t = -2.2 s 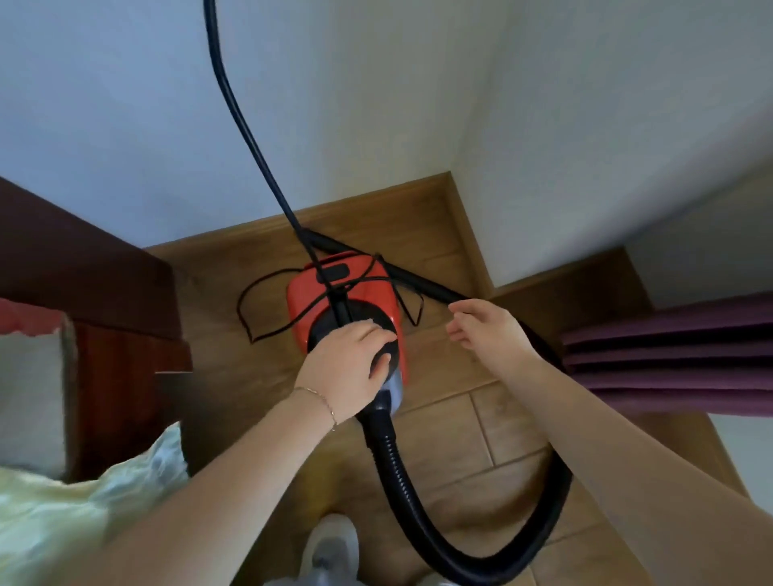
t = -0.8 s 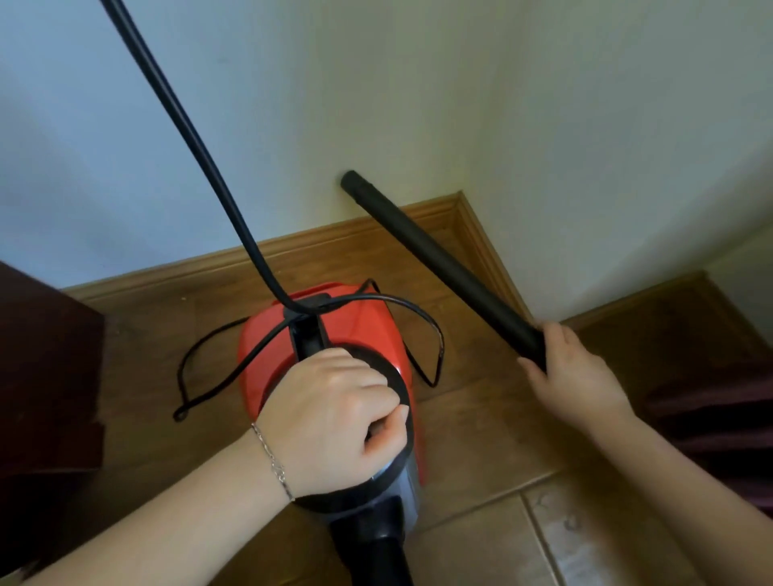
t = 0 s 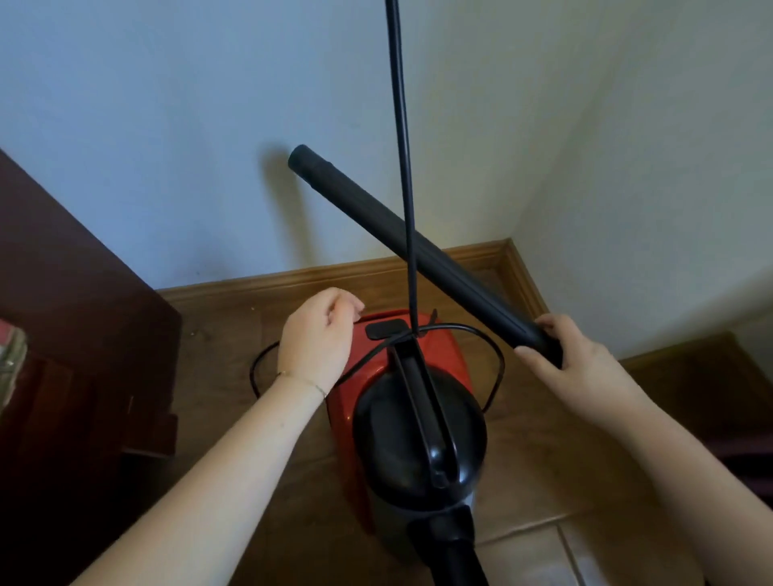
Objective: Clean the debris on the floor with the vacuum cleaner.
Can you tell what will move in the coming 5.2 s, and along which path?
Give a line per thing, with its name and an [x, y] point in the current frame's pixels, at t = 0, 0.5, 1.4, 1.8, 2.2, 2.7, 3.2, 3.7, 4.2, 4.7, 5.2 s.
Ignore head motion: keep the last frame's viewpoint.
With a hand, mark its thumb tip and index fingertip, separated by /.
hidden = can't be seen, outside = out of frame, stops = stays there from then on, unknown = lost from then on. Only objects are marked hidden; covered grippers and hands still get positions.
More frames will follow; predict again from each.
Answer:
black vacuum wand with hose: [441, 268] [411, 277] [413, 296] [411, 291] [427, 303] [516, 339] [732, 526] outside outside outside outside
left hand: [339, 297]/[365, 306] [385, 342]/[400, 322] [378, 346]/[398, 332] [378, 334]/[400, 331] [376, 334]/[393, 328] [445, 444]/[461, 444] unknown
right hand: [515, 346]/[526, 317] [500, 345]/[498, 305] [487, 356]/[487, 324] [484, 351]/[486, 319] [499, 368]/[500, 335] [616, 461]/[603, 410] outside unknown

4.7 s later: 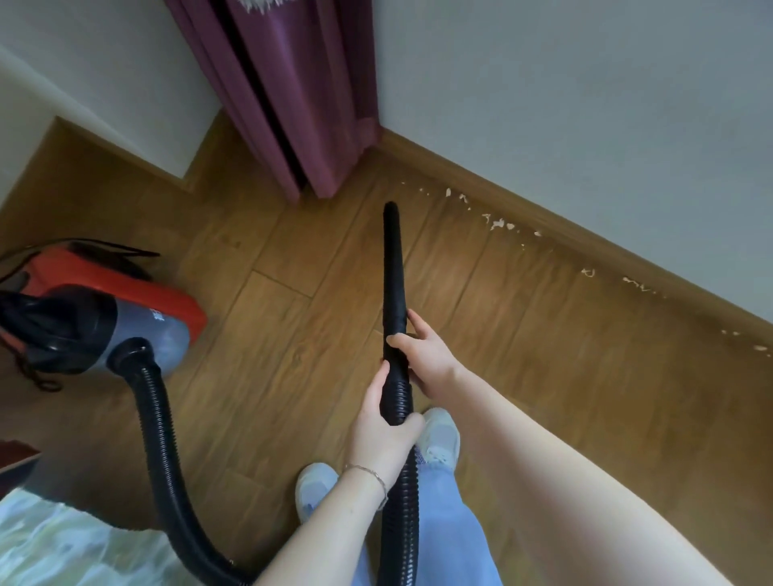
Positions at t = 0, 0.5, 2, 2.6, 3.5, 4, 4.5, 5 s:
black vacuum wand with hose: [394, 290] [397, 247] [468, 276] [507, 300] [539, 311] [568, 315] [546, 298] [594, 337]
left hand: [419, 414]/[394, 358] [414, 341]/[396, 306] [485, 402]/[459, 341] [528, 448]/[489, 380] [552, 452]/[523, 382] [576, 447]/[550, 376] [558, 431]/[532, 363] [597, 473]/[577, 397]
right hand: [387, 341]/[404, 308] [386, 290]/[405, 264] [459, 316]/[474, 301] [498, 340]/[509, 325] [525, 346]/[534, 337] [551, 347]/[558, 340] [531, 331]/[541, 323] [576, 368]/[581, 363]

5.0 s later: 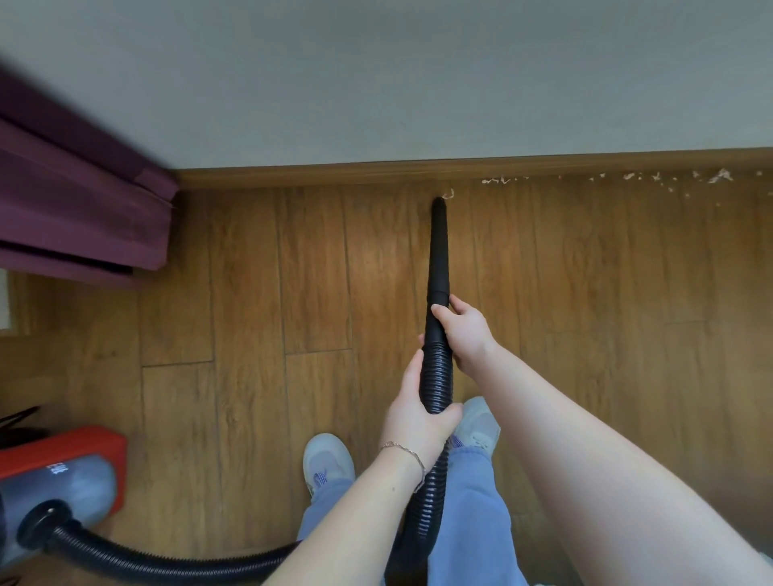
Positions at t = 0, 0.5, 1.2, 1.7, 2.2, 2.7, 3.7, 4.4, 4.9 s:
black vacuum wand with hose: [438, 269] [471, 270] [500, 259] [533, 247] [525, 249] [535, 250] [623, 237] [647, 212] [668, 210]
left hand: [463, 403]/[427, 341] [494, 401]/[470, 344] [516, 402]/[484, 349] [544, 374]/[519, 327] [554, 388]/[540, 335] [579, 391]/[555, 335] [633, 355]/[622, 304] [645, 304]/[644, 258] [658, 300]/[656, 259]
right hand: [432, 308]/[445, 296] [463, 309]/[477, 296] [486, 307]/[499, 286] [519, 290]/[529, 274] [516, 296]/[524, 278] [535, 298]/[538, 280] [612, 275]/[613, 269] [628, 244]/[627, 243] [647, 242]/[644, 242]

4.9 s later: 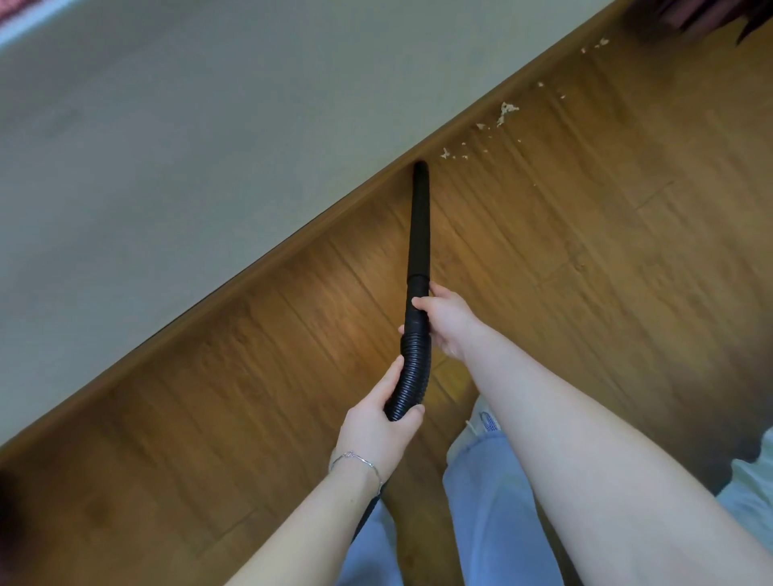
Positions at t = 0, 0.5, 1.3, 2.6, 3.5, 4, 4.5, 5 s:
black vacuum wand with hose: [419, 249] [474, 229] [515, 214] [548, 184] [537, 153] [573, 124] [605, 110] [633, 82]
left hand: [420, 405]/[404, 349] [487, 373]/[467, 320] [536, 350]/[518, 298] [578, 309]/[557, 258] [564, 274]/[544, 226] [589, 225]/[574, 181] [632, 208]/[610, 165] [672, 168]/[647, 130]
right hand: [412, 302]/[423, 284] [469, 279]/[474, 264] [511, 260]/[510, 249] [541, 227]/[538, 221] [532, 197]/[526, 193] [561, 166]/[554, 164] [596, 151]/[586, 151] [625, 119]/[614, 122]

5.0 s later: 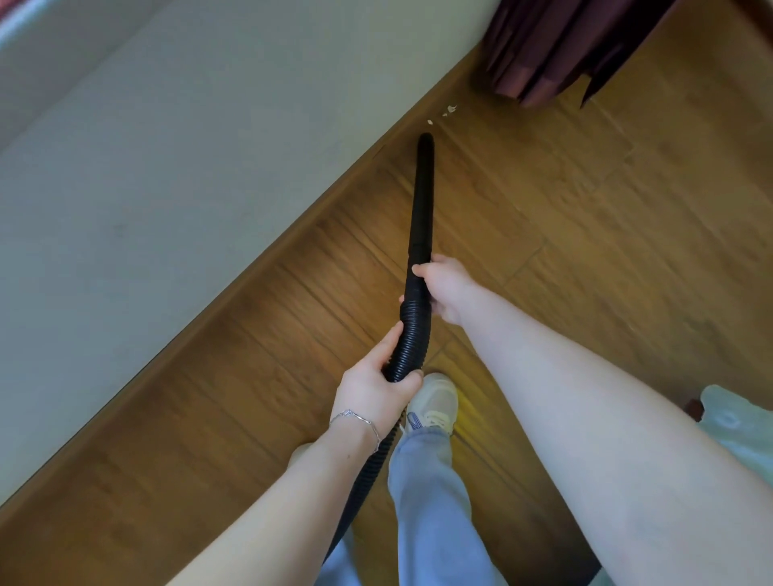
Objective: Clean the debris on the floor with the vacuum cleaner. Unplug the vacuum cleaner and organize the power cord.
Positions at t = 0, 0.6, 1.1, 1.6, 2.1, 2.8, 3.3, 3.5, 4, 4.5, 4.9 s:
black vacuum wand with hose: [420, 222] [471, 184] [514, 177] [493, 218] [371, 508] hidden hidden hidden outside outside outside
left hand: [421, 370]/[405, 315] [459, 331]/[445, 278] [491, 319]/[480, 267] [516, 363]/[484, 311] outside/[459, 533] outside outside outside outside outside outside
right hand: [412, 270]/[415, 258] [447, 240]/[447, 231] [480, 235]/[481, 228] [468, 263]/[463, 252] [416, 447]/[413, 401] outside outside outside outside outside outside

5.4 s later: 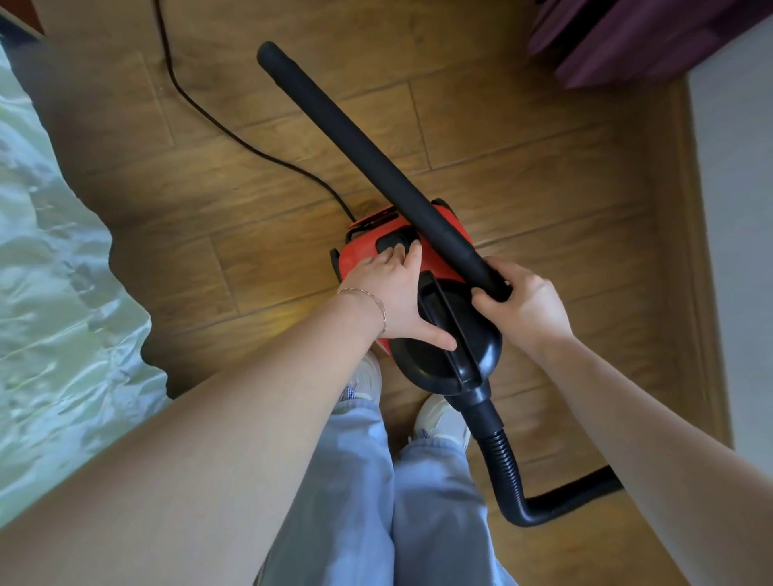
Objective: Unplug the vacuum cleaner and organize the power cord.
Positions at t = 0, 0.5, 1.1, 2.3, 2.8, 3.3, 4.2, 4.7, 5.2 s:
black vacuum wand with hose: [389, 179] [393, 174] [383, 192] [412, 139] [432, 143] stops
black power cord: [199, 111] [199, 111] [199, 111] [199, 111] [199, 111] [199, 111] [199, 111] [199, 111] outside
left hand: [457, 344]/[420, 234] [456, 344]/[416, 237] [450, 324]/[418, 328] [414, 243]/[413, 269] [385, 219]/[364, 192] unknown
right hand: [475, 290]/[470, 267] [477, 288]/[472, 268] [478, 301]/[474, 273] [482, 232]/[492, 212] [482, 221]/[483, 184] unknown

